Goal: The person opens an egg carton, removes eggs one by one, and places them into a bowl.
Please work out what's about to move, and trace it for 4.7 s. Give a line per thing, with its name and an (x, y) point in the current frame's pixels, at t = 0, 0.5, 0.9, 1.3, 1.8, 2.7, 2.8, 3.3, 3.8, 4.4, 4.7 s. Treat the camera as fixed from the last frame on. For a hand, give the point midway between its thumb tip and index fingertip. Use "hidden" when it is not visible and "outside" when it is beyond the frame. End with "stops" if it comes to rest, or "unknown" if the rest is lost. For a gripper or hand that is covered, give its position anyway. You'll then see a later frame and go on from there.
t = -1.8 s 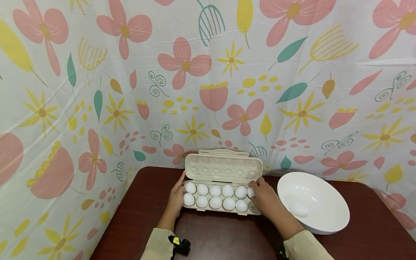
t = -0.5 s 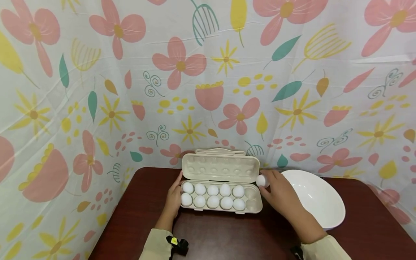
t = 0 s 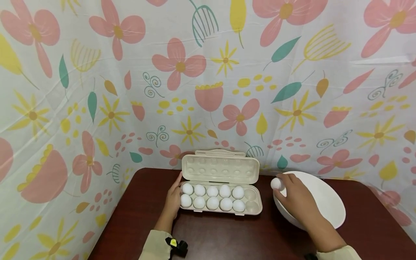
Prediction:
white egg: (277, 184) (282, 192) (282, 194) (284, 197) (284, 199) (285, 199) (285, 199) (300, 201) stops
right hand: (283, 182) (288, 192) (288, 196) (288, 198) (289, 199) (288, 199) (288, 200) (289, 196) (284, 186) (266, 190) (256, 195)

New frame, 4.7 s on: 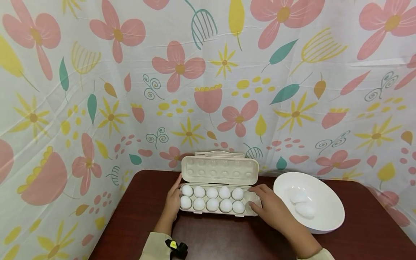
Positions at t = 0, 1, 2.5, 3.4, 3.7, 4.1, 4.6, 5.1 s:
white egg: (239, 207) (237, 207) (238, 206) (246, 197) (252, 192) (260, 185) (269, 184) (279, 188)
right hand: (255, 196) (243, 205) (244, 204) (252, 195) (259, 190) (266, 185) (276, 184) (286, 186)

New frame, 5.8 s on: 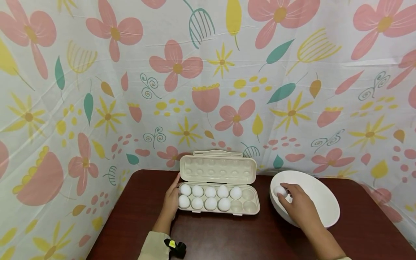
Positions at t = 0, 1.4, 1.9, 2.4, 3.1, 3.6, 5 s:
white egg: (280, 191) (282, 198) (281, 199) (281, 199) hidden hidden (287, 203)
right hand: (287, 190) (287, 197) (285, 198) (285, 198) (285, 187) (276, 182) (245, 190)

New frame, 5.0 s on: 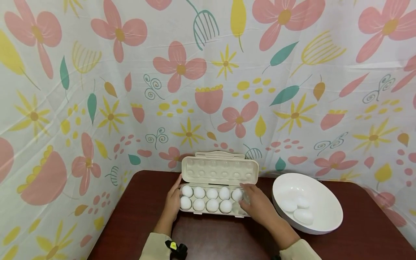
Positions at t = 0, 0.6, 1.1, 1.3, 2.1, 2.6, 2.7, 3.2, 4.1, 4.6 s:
white egg: (237, 194) (237, 195) (236, 195) (237, 196) (238, 195) (240, 192) (242, 190) (250, 186) (273, 188) (283, 193)
right hand: (247, 192) (243, 195) (243, 196) (243, 196) (244, 195) (246, 192) (248, 191) (256, 187) (280, 189) (289, 193)

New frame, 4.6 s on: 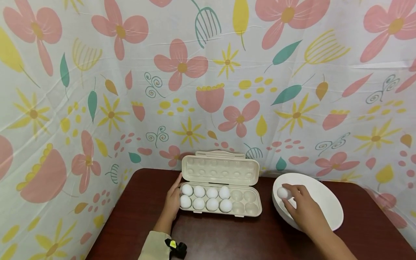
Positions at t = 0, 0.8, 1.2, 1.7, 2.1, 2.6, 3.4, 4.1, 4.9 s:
white egg: (283, 193) (285, 203) (285, 205) (285, 204) (286, 204) (288, 203) hidden hidden hidden
right hand: (290, 194) (290, 202) (290, 205) (290, 205) (290, 204) (291, 204) (288, 197) (281, 190) (264, 194)

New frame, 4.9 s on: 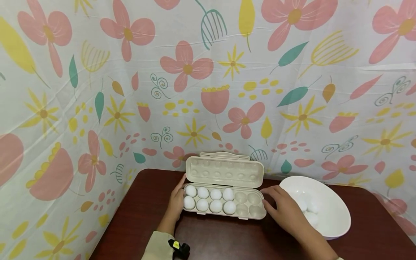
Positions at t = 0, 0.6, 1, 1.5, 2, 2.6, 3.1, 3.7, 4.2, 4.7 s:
white egg: (229, 207) (229, 207) (229, 207) (229, 207) (229, 207) (230, 207) (233, 206) (242, 200) (255, 199) (271, 196)
right hand: (268, 196) (255, 203) (245, 205) (239, 206) (236, 206) (236, 206) (239, 205) (249, 201) (262, 199) (277, 196)

